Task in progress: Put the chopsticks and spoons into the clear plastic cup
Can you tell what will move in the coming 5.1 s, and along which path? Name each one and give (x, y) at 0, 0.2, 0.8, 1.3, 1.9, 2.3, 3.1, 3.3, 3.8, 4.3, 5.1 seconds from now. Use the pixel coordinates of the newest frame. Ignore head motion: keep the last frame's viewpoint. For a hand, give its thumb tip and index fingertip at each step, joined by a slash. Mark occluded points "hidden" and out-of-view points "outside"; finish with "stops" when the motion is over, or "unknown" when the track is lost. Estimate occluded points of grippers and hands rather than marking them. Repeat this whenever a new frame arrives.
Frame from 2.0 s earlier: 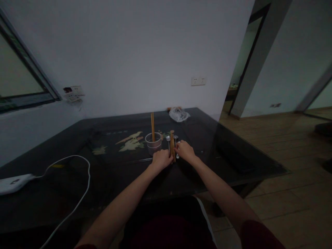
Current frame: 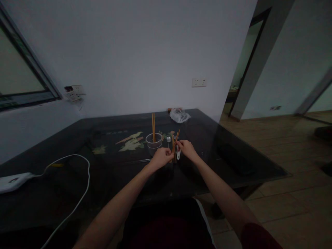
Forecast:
pair of wooden chopsticks: (175, 144) (176, 141) (176, 137) (174, 137) (168, 140) (169, 141) (168, 141) (168, 141) (164, 139) (136, 110) (149, 124)
left hand: (173, 154)/(170, 159) (174, 154)/(170, 158) (177, 157)/(175, 160) (177, 154)/(170, 159) (168, 141)/(168, 140) (168, 142)/(168, 140) (169, 143)/(168, 141) (170, 143)/(168, 142) (165, 139)/(165, 140) (136, 106)/(136, 106) (150, 121)/(150, 122)
right hand: (177, 141)/(177, 148) (177, 137)/(176, 142) (175, 140)/(176, 139) (172, 143)/(173, 142) (167, 148)/(168, 147) (168, 148)/(168, 147) (168, 148)/(167, 148) (168, 148)/(167, 149) (169, 145)/(167, 146) (163, 142)/(164, 134) (154, 152)/(156, 135)

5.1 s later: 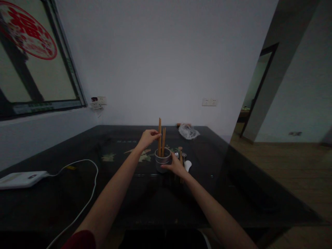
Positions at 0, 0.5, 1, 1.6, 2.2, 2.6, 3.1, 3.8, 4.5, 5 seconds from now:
left hand: (161, 135)/(161, 136) (163, 140)/(162, 141) (162, 142)/(162, 143) (163, 143)/(161, 144) (165, 141)/(164, 141) (153, 141)/(154, 141) (154, 150)/(155, 150) (150, 147)/(151, 147) (176, 183)/(181, 183) (179, 190)/(183, 191)
right hand: (161, 167)/(165, 150) (160, 167)/(165, 150) (161, 166)/(165, 151) (161, 166)/(165, 151) (161, 166)/(165, 152) (161, 166)/(165, 151) (162, 168)/(166, 150) (167, 170)/(169, 151) (183, 155)/(180, 153) (185, 159)/(184, 158)

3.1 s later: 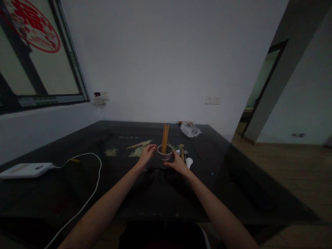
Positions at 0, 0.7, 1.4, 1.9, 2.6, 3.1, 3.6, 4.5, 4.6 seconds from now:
left hand: (156, 147)/(157, 147) (153, 144)/(153, 143) (178, 179)/(182, 179) (181, 185)/(184, 187) (180, 185)/(184, 186) (180, 185)/(184, 187) (179, 185)/(183, 187) (175, 177)/(177, 179) (176, 175)/(177, 177)
right hand: (164, 164)/(168, 147) (169, 167)/(171, 148) (185, 152)/(182, 150) (186, 156)/(185, 155) (187, 158)/(186, 158) (185, 156)/(185, 157) (181, 158)/(182, 154) (183, 153)/(184, 150) (182, 152)/(183, 150)

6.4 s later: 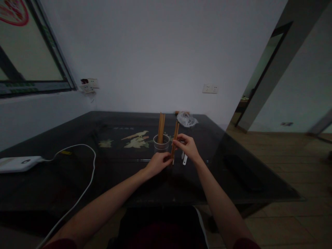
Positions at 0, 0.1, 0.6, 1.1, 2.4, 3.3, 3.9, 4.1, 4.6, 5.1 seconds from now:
pair of wooden chopsticks: (175, 141) (174, 143) (173, 143) (176, 142) (171, 120) (166, 129) stops
left hand: (173, 159)/(173, 161) (173, 160)/(173, 160) (173, 160)/(174, 160) (168, 152)/(170, 154) (165, 154)/(160, 141) stops
right hand: (173, 142)/(174, 141) (172, 143)/(173, 142) (171, 143)/(171, 142) (173, 143)/(174, 142) (168, 116)/(170, 118) (164, 128)/(166, 129) (164, 130)/(166, 130) stops

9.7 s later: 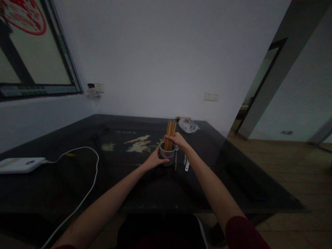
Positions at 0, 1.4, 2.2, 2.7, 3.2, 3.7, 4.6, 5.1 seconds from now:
right hand: (164, 136)/(165, 137) (164, 135)/(167, 138) (166, 135)/(171, 139) (166, 135)/(171, 138) (165, 135)/(170, 138) (168, 131)/(172, 135) (165, 135)/(171, 138) (166, 136)/(171, 138)

